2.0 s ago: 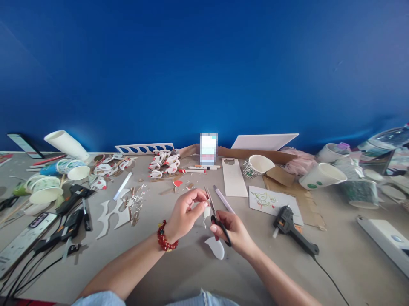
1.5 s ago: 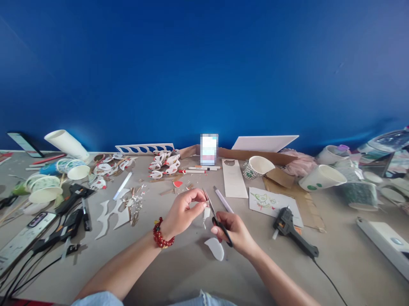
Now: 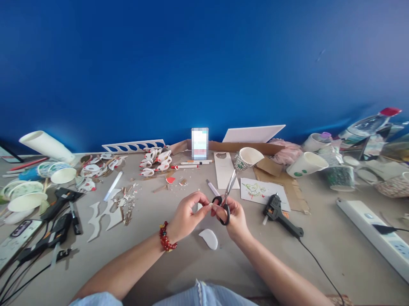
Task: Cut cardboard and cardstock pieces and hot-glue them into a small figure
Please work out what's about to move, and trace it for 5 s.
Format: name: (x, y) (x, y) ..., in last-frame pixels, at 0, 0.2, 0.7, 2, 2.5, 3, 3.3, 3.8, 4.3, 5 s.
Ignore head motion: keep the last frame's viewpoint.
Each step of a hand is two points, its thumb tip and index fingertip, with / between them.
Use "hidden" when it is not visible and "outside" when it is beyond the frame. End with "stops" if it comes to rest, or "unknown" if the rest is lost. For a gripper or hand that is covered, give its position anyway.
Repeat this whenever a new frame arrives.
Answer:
black-handled scissors: (224, 201) (224, 201) (208, 211) (209, 213) (214, 210) (217, 205) (225, 202) (207, 213) stops
tiny white cardstock circle: (211, 205) (210, 204) (199, 196) (197, 196) (198, 199) (207, 211) (211, 205) (198, 196) stops
left hand: (210, 205)/(208, 209) (209, 203)/(209, 208) (199, 195)/(198, 199) (195, 196)/(195, 200) (197, 198)/(197, 202) (204, 210)/(204, 214) (208, 205)/(207, 210) (198, 196)/(197, 198) stops
right hand: (212, 205)/(215, 209) (211, 205)/(213, 209) (202, 221)/(210, 224) (202, 222)/(217, 225) (203, 214)/(214, 219) (207, 214)/(211, 215) (211, 207)/(214, 210) (201, 223)/(211, 226) (202, 222)/(213, 227) (201, 220)/(218, 223)

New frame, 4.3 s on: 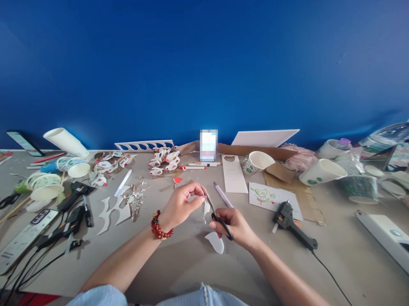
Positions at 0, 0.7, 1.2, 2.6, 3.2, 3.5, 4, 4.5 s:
black-handled scissors: (217, 217) (217, 217) (233, 198) (214, 217) (213, 218) (215, 218) stops
white cardstock scrap strip: (206, 209) (206, 209) (208, 209) (207, 189) stops
tiny white cardstock circle: (205, 197) (204, 196) hidden hidden hidden hidden (193, 213) (193, 213)
left hand: (205, 197)/(204, 200) (204, 197)/(204, 200) (210, 216)/(208, 217) (198, 213)/(198, 220) (195, 212)/(195, 216) (194, 210)/(192, 215) (189, 209)/(189, 214) (186, 207)/(188, 209)
right hand: (209, 224)/(220, 231) (208, 222)/(226, 227) (219, 202)/(222, 203) (212, 212)/(221, 214) (209, 211)/(220, 215) (211, 212)/(220, 215) (211, 212)/(220, 213) (213, 213)/(222, 209)

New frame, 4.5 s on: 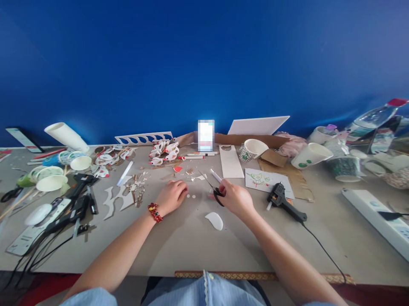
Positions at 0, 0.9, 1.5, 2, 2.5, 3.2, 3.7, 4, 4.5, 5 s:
white teardrop cardstock piece: (215, 221) (217, 221) (207, 211) (203, 205) stops
left hand: (188, 190)/(189, 193) (216, 231)/(218, 211) (211, 224)/(208, 205) (203, 209)/(203, 201) (200, 204)/(199, 196) (187, 171)/(187, 172) (188, 167)/(188, 170) (189, 169)/(191, 173) (177, 165)/(175, 169) (179, 171)/(181, 171)
right hand: (213, 195)/(221, 192) (220, 196)/(221, 193) (217, 198)/(215, 198) (210, 209)/(205, 200) (210, 206)/(206, 197) (211, 194)/(208, 192) stops

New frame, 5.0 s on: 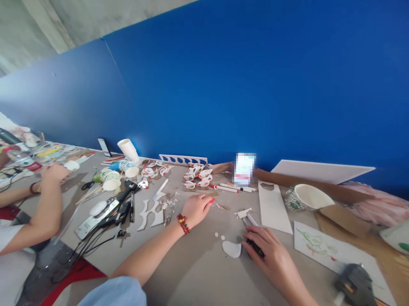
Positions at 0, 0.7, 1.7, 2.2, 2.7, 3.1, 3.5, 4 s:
large corrugated cardboard piece: (345, 220) (345, 220) (345, 220) (345, 220) (345, 217) (408, 228) (273, 233) (246, 215)
left hand: (210, 203)/(212, 202) (149, 215)/(151, 207) (171, 194)/(168, 196) unknown
right hand: (246, 243)/(244, 238) (245, 243)/(243, 237) (247, 246)/(243, 243) (266, 243)/(263, 240) (366, 237)/(358, 233) outside (310, 227)/(298, 227) (255, 215)/(255, 210)

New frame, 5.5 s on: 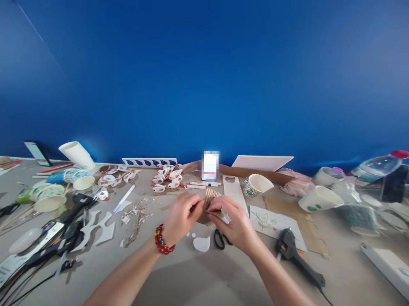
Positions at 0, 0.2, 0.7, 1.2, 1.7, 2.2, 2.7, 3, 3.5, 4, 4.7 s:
large corrugated cardboard piece: (210, 202) (210, 203) (210, 194) (207, 194) (205, 193) (180, 172) (200, 189) (201, 196) (287, 200) (280, 202) (280, 202)
small corrugated cardboard piece: hidden hidden hidden hidden (201, 225) (195, 227) (222, 201) (227, 218) (225, 221) (222, 224) (187, 258)
left hand: (203, 202)/(201, 213) (206, 204)/(202, 215) (202, 201)/(198, 213) (202, 198)/(200, 214) (198, 195)/(197, 211) (175, 180)/(178, 193) (194, 189)/(194, 200) (199, 196)/(199, 207) (200, 204)/(207, 202) (214, 238)/(214, 229) (181, 242)/(183, 239)
right hand: (213, 213)/(211, 213) (216, 214)/(211, 212) (217, 214)/(206, 211) (212, 214)/(203, 218) (207, 219)/(199, 222) (201, 226)/(199, 235) (226, 197)/(224, 181) (225, 200)/(225, 207) (307, 205)/(310, 212) (225, 227)/(228, 206) (192, 249)/(198, 253)

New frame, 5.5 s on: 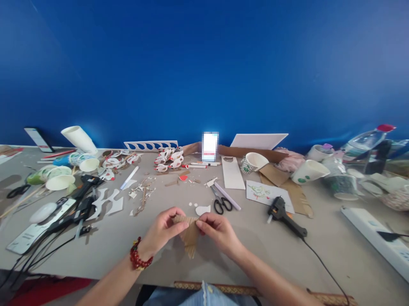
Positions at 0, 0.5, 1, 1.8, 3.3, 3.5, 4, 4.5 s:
black-handled scissors: (220, 200) (220, 200) (220, 200) (220, 202) (201, 216) (200, 214) (196, 213) (195, 212)
small corrugated cardboard piece: (189, 234) (192, 231) (192, 226) (185, 208) (182, 203) (181, 202) (177, 202) (177, 200)
left hand: (188, 223)/(185, 222) (193, 226)/(193, 229) (186, 224)/(194, 221) (188, 206)/(188, 204) (187, 201)/(184, 201) (185, 200)/(182, 201) (181, 199)/(180, 202) (181, 197)/(181, 200)
right hand: (198, 221)/(200, 231) (203, 225)/(200, 226) (207, 224)/(203, 215) (225, 209)/(227, 208) (203, 224)/(207, 228) (201, 222)/(205, 227) (195, 218)/(204, 226) (193, 216)/(203, 226)

